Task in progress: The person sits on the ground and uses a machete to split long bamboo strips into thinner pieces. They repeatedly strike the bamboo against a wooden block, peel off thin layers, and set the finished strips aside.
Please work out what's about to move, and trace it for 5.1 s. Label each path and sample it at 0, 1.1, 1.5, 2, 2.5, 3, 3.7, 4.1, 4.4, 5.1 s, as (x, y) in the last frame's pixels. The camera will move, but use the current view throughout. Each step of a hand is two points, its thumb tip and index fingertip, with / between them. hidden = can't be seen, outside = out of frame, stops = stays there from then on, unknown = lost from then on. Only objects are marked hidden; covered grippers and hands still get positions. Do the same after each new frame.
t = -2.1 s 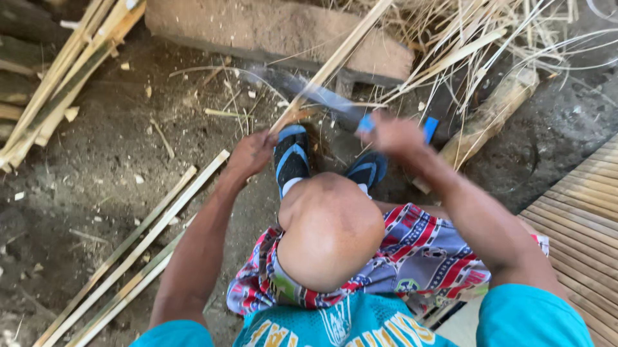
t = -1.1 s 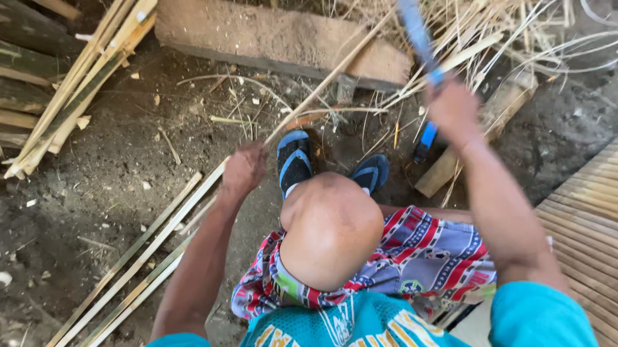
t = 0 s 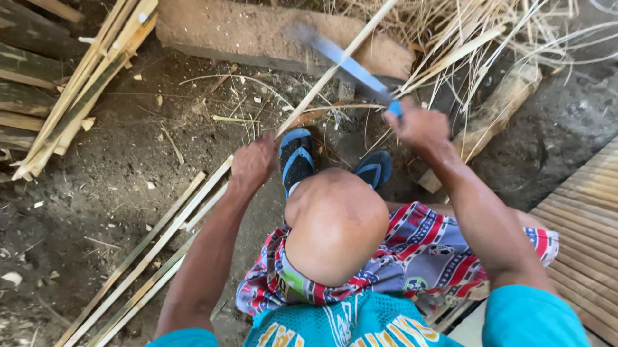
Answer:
machete with blue handle: (361, 74) (322, 114) (389, 45) (381, 54) (377, 65) (326, 113) (353, 92) (321, 119) (357, 86) (411, 49)
long thin bamboo strip: (280, 133) (286, 126) (301, 100) (273, 127) (284, 117) (279, 124) (279, 131) (274, 133) (283, 135) (288, 125)
left hand: (271, 144)/(267, 140) (278, 135)/(281, 137) (307, 106)/(296, 99) (274, 141)/(269, 133) (282, 130)/(284, 128) (277, 133)/(267, 132) (282, 136)/(276, 138) (274, 140)/(268, 133) (276, 141)/(278, 131) (281, 136)/(284, 122)
right hand: (388, 115)/(406, 118) (354, 144)/(373, 135) (400, 84)/(415, 86) (397, 95)/(411, 94) (395, 104)/(415, 100) (355, 142)/(370, 132) (374, 133)/(391, 131) (369, 132)/(386, 126) (382, 124)/(400, 119) (420, 98)/(432, 106)

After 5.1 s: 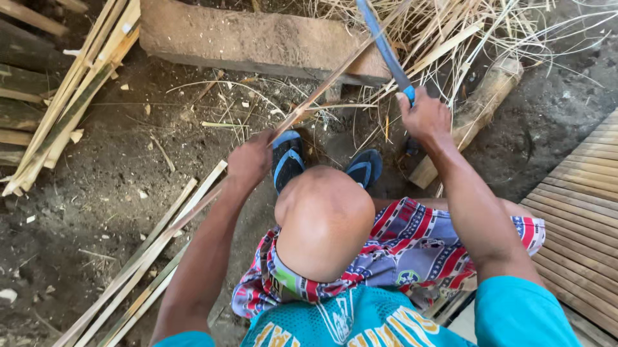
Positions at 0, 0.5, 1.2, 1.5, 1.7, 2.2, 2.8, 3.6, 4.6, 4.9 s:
machete with blue handle: (388, 56) (345, 88) (336, 95) (348, 82) (318, 114) (425, 48) (318, 125) (318, 124) (328, 96) (396, 58)
long thin bamboo strip: (274, 136) (269, 139) (278, 122) (269, 142) (275, 135) (246, 168) (266, 144) (273, 141) (288, 113) (244, 158)
left hand: (268, 147)/(271, 133) (267, 148)/(266, 143) (271, 135)/(276, 130) (266, 147)/(265, 152) (274, 137)/(273, 146) (249, 172)/(243, 164) (264, 148)/(257, 145) (270, 146)/(268, 148) (291, 117)/(292, 115) (246, 162)/(241, 159)
right hand: (400, 102)/(413, 109) (370, 126)/(388, 120) (372, 134)/(393, 120) (375, 118)/(393, 117) (349, 145)/(366, 136) (428, 82)/(442, 87) (349, 153)/(366, 142) (351, 144)/(366, 137) (355, 136)/(371, 129) (401, 92)/(418, 96)

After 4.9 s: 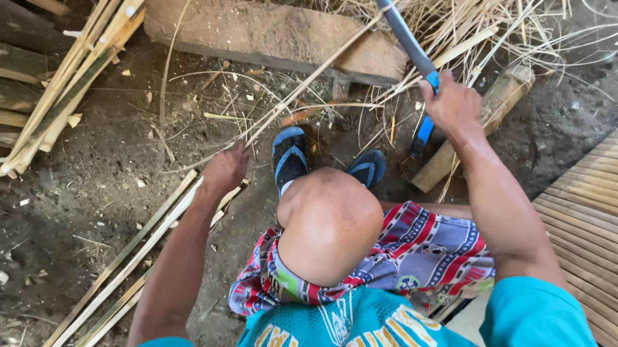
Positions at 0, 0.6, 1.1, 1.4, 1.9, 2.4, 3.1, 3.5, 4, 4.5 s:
machete with blue handle: (411, 46) (397, 49) (443, 27) (321, 98) (317, 100) (368, 59) (352, 76) (417, 32) (327, 86) (384, 41)
long thin bamboo strip: (248, 144) (266, 139) (243, 144) (271, 129) (269, 127) (265, 145) (297, 98) (259, 143) (267, 130) (254, 145)
left hand: (250, 148)/(245, 145) (271, 149)/(260, 135) (239, 146)/(240, 155) (270, 136)/(264, 138) (266, 137)/(263, 137) (264, 151)/(259, 150) (306, 99)/(302, 90) (259, 153)/(257, 145) (265, 134)/(263, 139) (256, 157)/(247, 146)
right hand: (414, 83)/(431, 87) (409, 88)/(428, 88) (446, 69)/(465, 74) (352, 137)/(368, 128) (344, 143)/(362, 133) (381, 102)/(399, 100) (371, 117)/(386, 112) (422, 67)/(441, 67) (348, 122)/(366, 116) (398, 78)/(418, 72)

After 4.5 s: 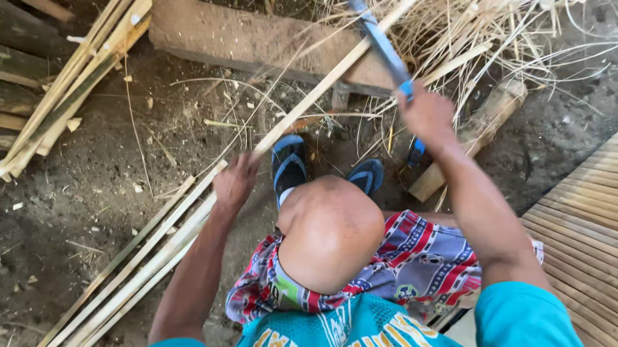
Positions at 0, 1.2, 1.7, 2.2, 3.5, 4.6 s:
machete with blue handle: (387, 55) (426, 36) (322, 101) (384, 59) (360, 82) (325, 101)
long thin bamboo strip: (256, 152) (235, 155) (280, 127) (268, 141) (265, 138) (275, 132)
left hand: (258, 164)/(248, 153) (230, 159)/(228, 159) (283, 131)/(278, 128) (274, 142)/(267, 137) (267, 142)/(263, 137) (276, 137)/(268, 130)
right hand: (400, 91)/(419, 85) (430, 73)/(448, 73) (344, 142)/(361, 136) (396, 93)/(412, 93) (387, 104)/(409, 93) (353, 136)/(369, 128)

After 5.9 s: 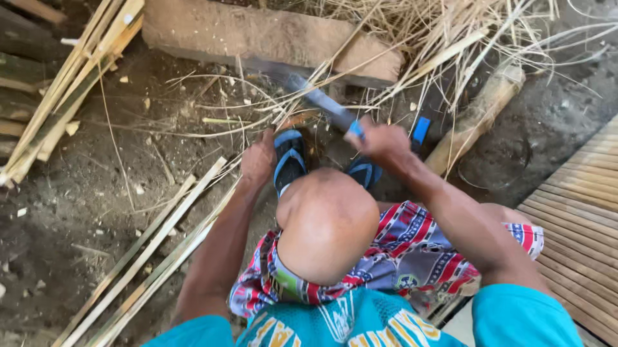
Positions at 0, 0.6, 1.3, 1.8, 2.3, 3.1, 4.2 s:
machete with blue handle: (325, 102) (311, 134) (344, 111) (325, 110) (368, 76) (402, 58) (380, 62)
long thin bamboo strip: (271, 133) (263, 151) (288, 117) (285, 137) (251, 175) (251, 171) (245, 170)
left hand: (268, 150)/(270, 136) (267, 154)/(260, 155) (288, 126)/(293, 117) (292, 133)/(290, 147) (270, 159)/(267, 175) (265, 162)/(261, 159) (264, 156)/(253, 150)
right hand: (352, 140)/(366, 130) (345, 152)/(362, 141) (382, 132)/(401, 123) (347, 144)/(363, 137) (387, 117)/(396, 114) (413, 100)/(431, 102) (399, 109)/(416, 110)

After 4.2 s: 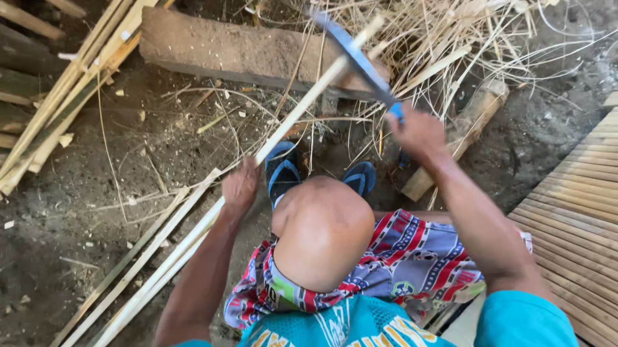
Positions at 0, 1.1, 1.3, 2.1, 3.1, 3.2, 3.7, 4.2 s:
machete with blue handle: (368, 70) (403, 59) (375, 61) (256, 134) (206, 131) (223, 120) (288, 87) (324, 77)
long thin bamboo strip: (240, 180) (235, 189) (228, 178) (76, 307) outside stops
bunch of thin bamboo shavings: hidden hidden hidden (260, 126) (260, 126) (260, 126) (256, 111) (295, 79)
left hand: (259, 166)/(248, 160) (257, 171)/(251, 165) (272, 146)/(259, 134) (150, 234)/(144, 239) (236, 180)/(195, 161) (253, 173)/(210, 148) (230, 156)/(229, 158) (297, 125)/(273, 96)
right hand: (388, 114)/(405, 115) (405, 91)/(418, 97) (384, 99)/(395, 101) (294, 152)/(305, 144) (250, 147)/(261, 133) (259, 139)/(271, 126) (307, 125)/(320, 124) (330, 121)/(331, 128)

